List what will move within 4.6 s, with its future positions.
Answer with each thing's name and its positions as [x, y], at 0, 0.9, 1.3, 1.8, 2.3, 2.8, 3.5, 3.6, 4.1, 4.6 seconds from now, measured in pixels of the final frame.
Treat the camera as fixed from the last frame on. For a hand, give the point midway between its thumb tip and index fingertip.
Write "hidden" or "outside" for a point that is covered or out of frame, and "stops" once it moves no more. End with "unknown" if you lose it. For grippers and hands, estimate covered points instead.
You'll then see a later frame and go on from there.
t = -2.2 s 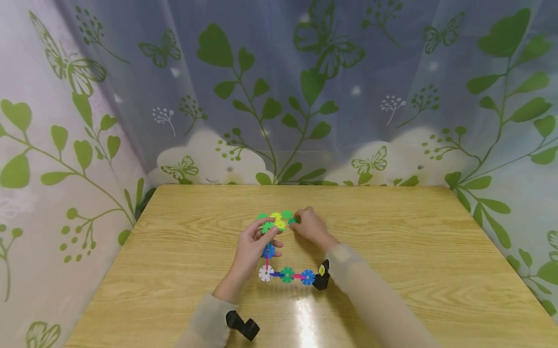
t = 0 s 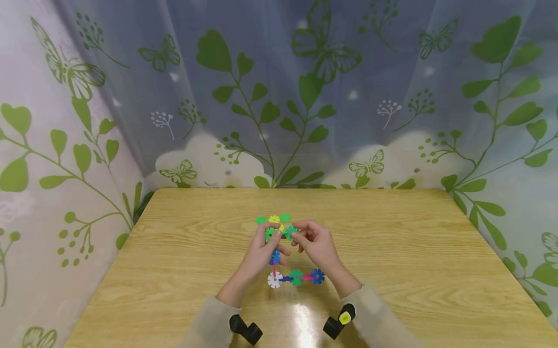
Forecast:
multicolored snowflake block chain: [276, 260] [275, 260] [271, 259] [264, 258] stops
teal snowflake block: [290, 233] [289, 233] [286, 234] [280, 232] [276, 230] stops
left hand: [280, 225] [282, 226] [279, 227] [272, 225] [269, 225] stops

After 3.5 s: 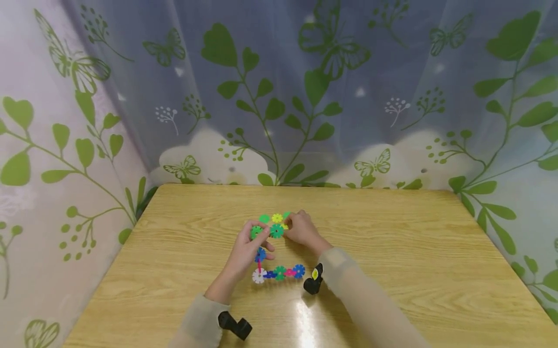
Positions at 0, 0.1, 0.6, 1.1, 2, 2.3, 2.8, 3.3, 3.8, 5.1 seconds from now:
multicolored snowflake block chain: [261, 257] [261, 257] [261, 256] [263, 256] [269, 258] [271, 259] [273, 259] [273, 266] [270, 267] [244, 267]
teal snowflake block: [276, 231] [277, 231] [276, 231] [277, 229] [283, 230] [284, 229] [286, 230] [283, 239] [280, 241] [256, 239]
yellow snowflake block: [285, 227] [285, 227] [287, 224] [291, 226] [294, 227] [295, 226] [297, 227] [291, 234] [289, 234] [265, 229]
left hand: [270, 224] [270, 224] [269, 224] [271, 222] [279, 222] [279, 223] [282, 225] [283, 224] [283, 227] [259, 228]
right hand: [285, 226] [285, 227] [288, 221] [294, 223] [296, 226] [295, 224] [297, 224] [294, 229] [293, 230] [274, 226]

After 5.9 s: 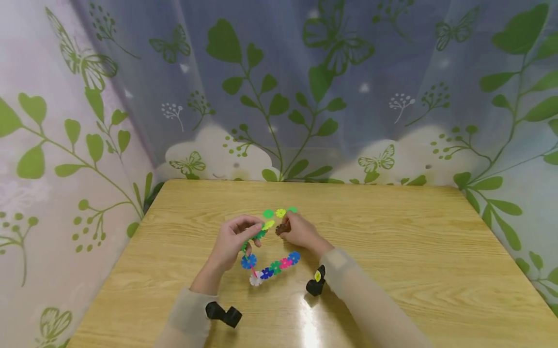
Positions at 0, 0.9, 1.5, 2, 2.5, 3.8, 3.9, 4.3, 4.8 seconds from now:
multicolored snowflake block chain: [249, 261] [255, 262] [258, 263] [258, 262] [258, 261] [265, 260] [265, 261] [264, 263] [259, 272]
teal snowflake block: [261, 234] [266, 234] [271, 236] [273, 240] hidden [270, 235] [269, 237] [264, 234] hidden
yellow snowflake block: [269, 225] [273, 225] [279, 228] [283, 232] [281, 233] [281, 233] [281, 234] [274, 229] hidden
brown snowflake block: [282, 228] [290, 221] [290, 224] [292, 228] [290, 228] [289, 227] [288, 228] [282, 222] [267, 222]
left hand: [263, 223] [268, 224] [274, 225] [278, 228] [279, 228] [289, 229] [289, 229] [281, 222] [268, 220]
right hand: [282, 226] [291, 216] [292, 217] [294, 222] [292, 224] [294, 222] [293, 223] [297, 217] [299, 213]

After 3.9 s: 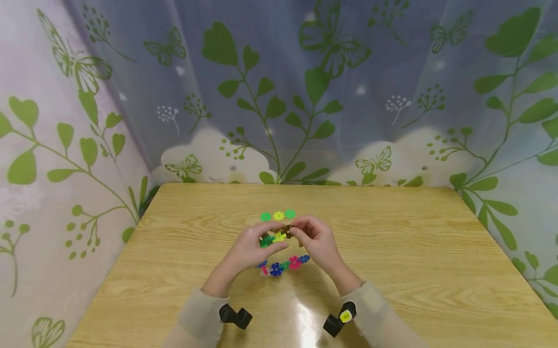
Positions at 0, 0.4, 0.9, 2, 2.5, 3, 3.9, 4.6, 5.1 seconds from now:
multicolored snowflake block chain: [263, 265] [263, 267] [258, 276] [260, 275] [264, 274] [270, 275] [279, 273] stops
brown snowflake block: [286, 231] [280, 225] [265, 225] [266, 224] [268, 223] [275, 222] stops
green snowflake block: [289, 214] [289, 214] [289, 214] [290, 213] [297, 219] [304, 221] [292, 224] stops
left hand: [288, 232] [279, 225] [266, 223] [266, 221] [268, 220] [274, 220] [278, 218] stops
right hand: [292, 225] [295, 220] [297, 215] [289, 210] [294, 218] [302, 218] [291, 224] stops

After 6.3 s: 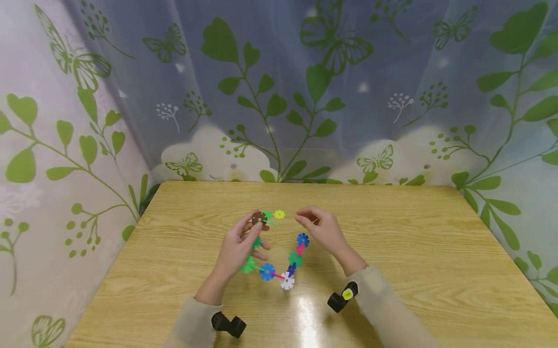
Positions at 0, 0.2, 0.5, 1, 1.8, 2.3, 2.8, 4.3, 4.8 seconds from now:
brown snowflake block: [259, 220] [258, 220] [257, 220] [257, 220] [256, 220] [262, 221] [266, 221] [268, 216] [270, 218]
yellow snowflake block: [279, 215] [279, 215] [279, 215] [279, 215] [285, 215] [298, 215] [307, 218] [288, 224] [289, 225]
left hand: [262, 214] [260, 214] [258, 213] [259, 214] [258, 214] [264, 216] [268, 216] [273, 211] [275, 213]
right hand: [295, 214] [298, 214] [293, 213] [284, 209] [285, 214] [298, 215] [306, 214] [291, 217] [291, 219]

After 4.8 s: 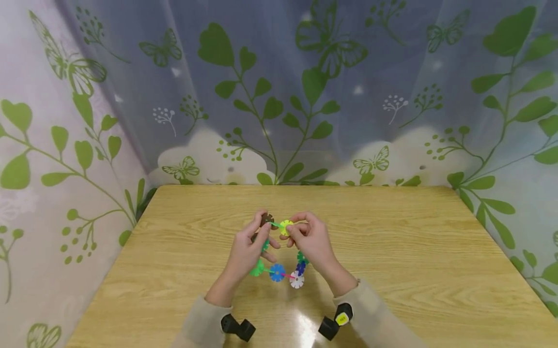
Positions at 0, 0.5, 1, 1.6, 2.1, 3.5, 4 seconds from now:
multicolored snowflake block chain: [276, 273] [271, 272] [269, 271] [261, 270] stops
brown snowflake block: [268, 220] [264, 219] [262, 221] [250, 220] [244, 220] [246, 222] [248, 223]
green snowflake block: [276, 225] [273, 224] [271, 226] [261, 225] [255, 225] [257, 226] [259, 229]
yellow snowflake block: [285, 227] [284, 228] [280, 230] [271, 229] [265, 229] [267, 230] [269, 231]
green snowflake block: [264, 217] [264, 217] [264, 217] [264, 217] [264, 217] hidden [289, 221]
left hand: [272, 215] [271, 215] [269, 216] [258, 214] stops
right hand: [288, 221] [286, 223] [285, 224] [292, 217] [290, 214] [275, 223] [284, 221]

